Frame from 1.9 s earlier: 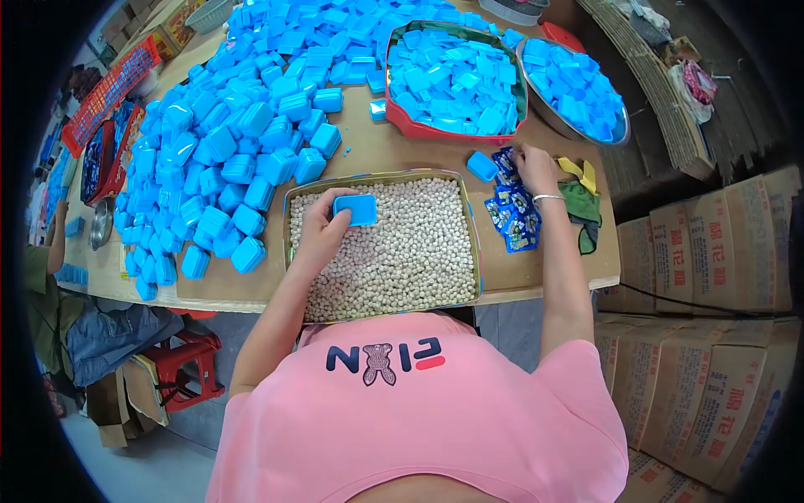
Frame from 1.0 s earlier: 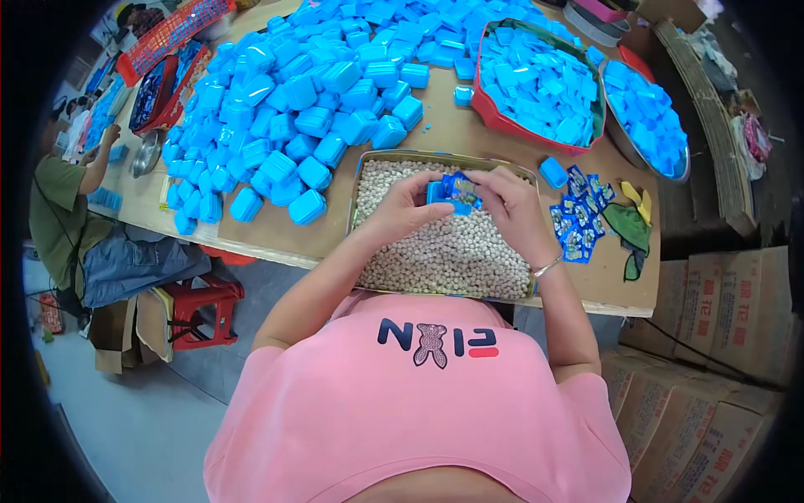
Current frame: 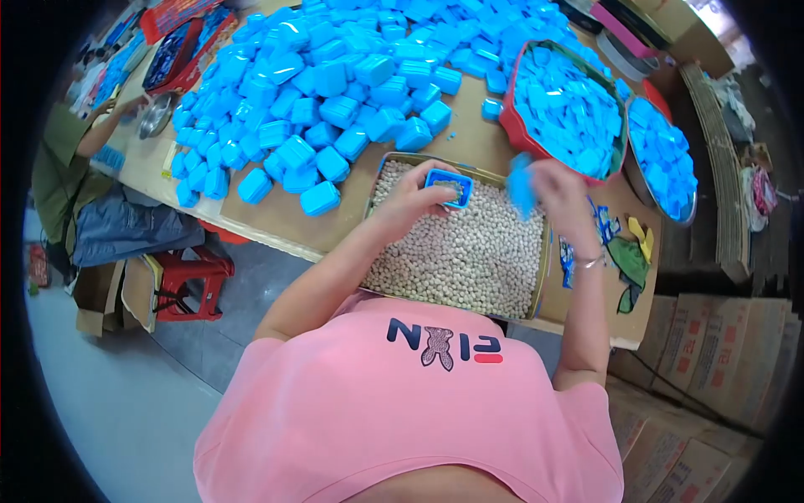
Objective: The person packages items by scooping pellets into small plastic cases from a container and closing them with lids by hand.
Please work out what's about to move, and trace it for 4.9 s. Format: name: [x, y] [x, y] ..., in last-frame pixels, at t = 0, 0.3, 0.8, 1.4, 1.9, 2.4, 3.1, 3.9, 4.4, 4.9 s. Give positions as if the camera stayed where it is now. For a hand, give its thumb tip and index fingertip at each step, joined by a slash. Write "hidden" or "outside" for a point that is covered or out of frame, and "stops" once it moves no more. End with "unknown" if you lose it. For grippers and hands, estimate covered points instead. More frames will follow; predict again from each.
small blue plastic case: [448, 189] [457, 196] [461, 215] [463, 213] [465, 216] [472, 215] [471, 213] [471, 209] [455, 223] [458, 225]
blue plastic lid with tabs: [521, 185] [490, 223] [467, 231] [464, 211] [465, 212] [473, 209] [472, 210] [473, 204] [456, 219] [459, 222]
left hand: [452, 196]/[456, 177] [460, 221]/[465, 181] [467, 237]/[478, 205] [465, 236]/[474, 204] [464, 235]/[475, 205] [463, 218]/[479, 194] [482, 237]/[487, 196] [458, 216]/[455, 181] [463, 239]/[475, 199] [470, 234]/[464, 199]
right hand: [533, 179]/[532, 173] [490, 232]/[498, 217] [484, 232]/[479, 220] [475, 236]/[478, 209] [476, 237]/[478, 215] [481, 221]/[484, 196] [466, 232]/[491, 200] [469, 231]/[491, 208] [481, 223]/[480, 217] [479, 233]/[489, 240]

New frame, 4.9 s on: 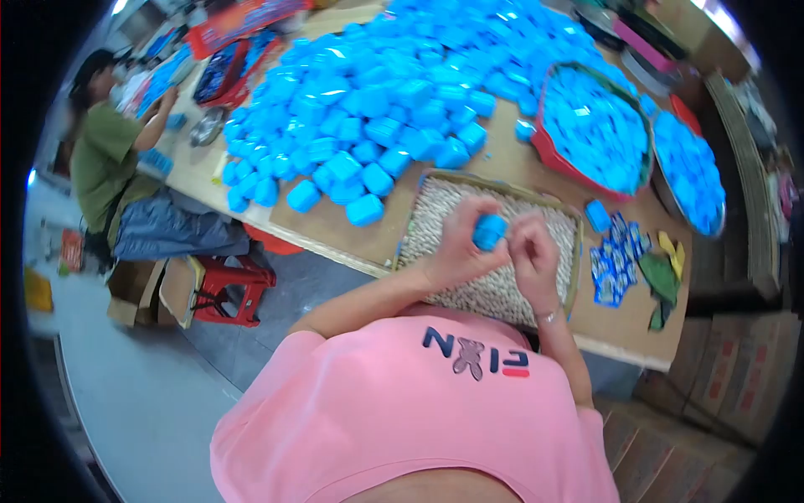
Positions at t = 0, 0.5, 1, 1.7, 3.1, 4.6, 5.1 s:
small blue plastic case: [489, 231] [408, 104] hidden hidden hidden hidden hidden
blue plastic lid with tabs: [490, 229] [407, 102] hidden hidden hidden hidden hidden
small blue plastic case: [598, 215] [598, 215] [598, 215] [598, 215] [599, 218] [486, 259] [485, 267]
left hand: [500, 241]/[494, 207] [420, 104]/[397, 86] [348, 13]/outside unknown
right hand: [509, 240]/[517, 246] [538, 235]/[543, 228] [567, 248]/[579, 232] [697, 362]/[784, 222] [605, 214]/[613, 207] [506, 265]/[498, 243] [519, 264]/[514, 243]

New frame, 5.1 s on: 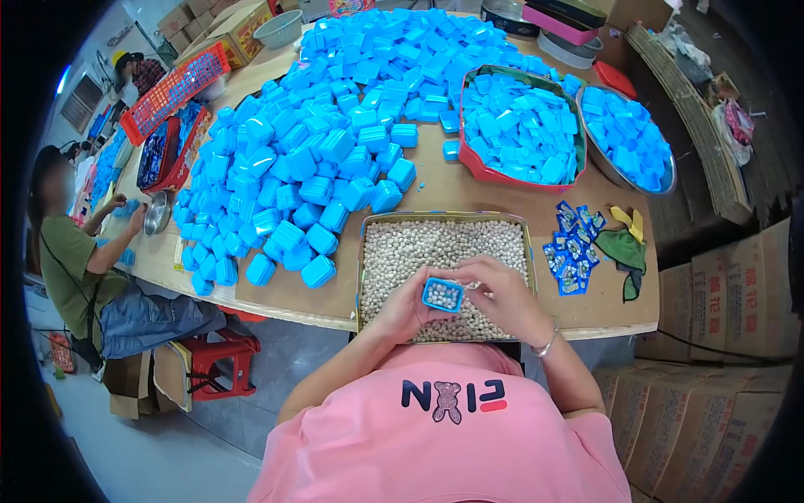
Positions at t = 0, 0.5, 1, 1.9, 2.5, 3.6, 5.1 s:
small blue plastic case: [442, 296] [441, 279] [431, 270] [432, 272] [431, 267] [438, 265] [441, 263]
flat blue plastic inner lid: hidden hidden hidden [478, 191] [490, 201] [441, 261] [442, 260]
left hand: [421, 264]/[452, 273] [447, 271]/[454, 263] [441, 268]/[442, 254] [443, 269]/[443, 257] [444, 273]/[443, 252] [440, 278]/[441, 243] [431, 256]/[442, 244]
right hand: [468, 292]/[456, 275] [488, 291]/[486, 286] [483, 276]/[474, 261] [477, 198]/[476, 193] [547, 158]/[551, 161] [455, 276]/[444, 247] [567, 215]/[567, 212]

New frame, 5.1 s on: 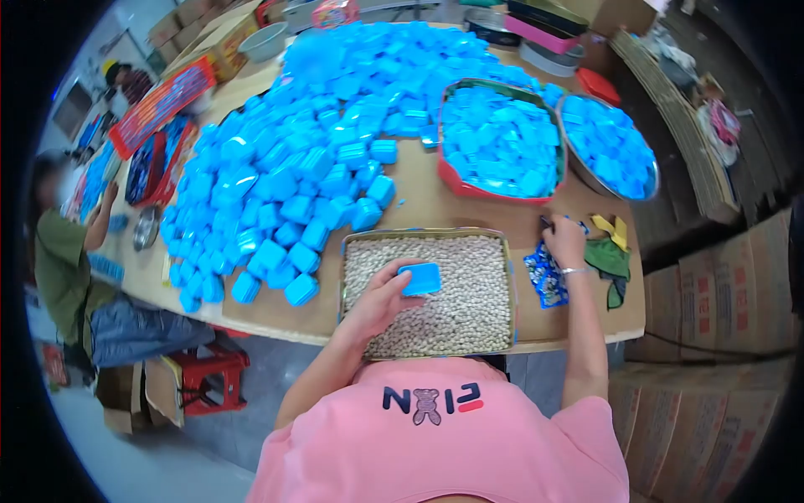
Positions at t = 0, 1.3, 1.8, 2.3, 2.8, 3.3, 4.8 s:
small blue printed packet: [549, 224] [415, 282] [404, 282] [415, 278] hidden hidden hidden
blue plastic lid with tabs: hidden [506, 143] [485, 190] [448, 284] [419, 288] [417, 286] [421, 273]
left hand: [409, 275]/[420, 262] [420, 290]/[420, 268] [412, 286]/[408, 269] [420, 297]/[416, 257] [430, 308]/[429, 273] [429, 305]/[428, 271] [417, 292]/[422, 259]
right hand: [547, 226]/[548, 224] [500, 144]/[506, 139] [499, 191]/[503, 183] [447, 292]/[446, 274] [442, 303]/[429, 283] [439, 304]/[427, 284] [431, 287]/[434, 257]

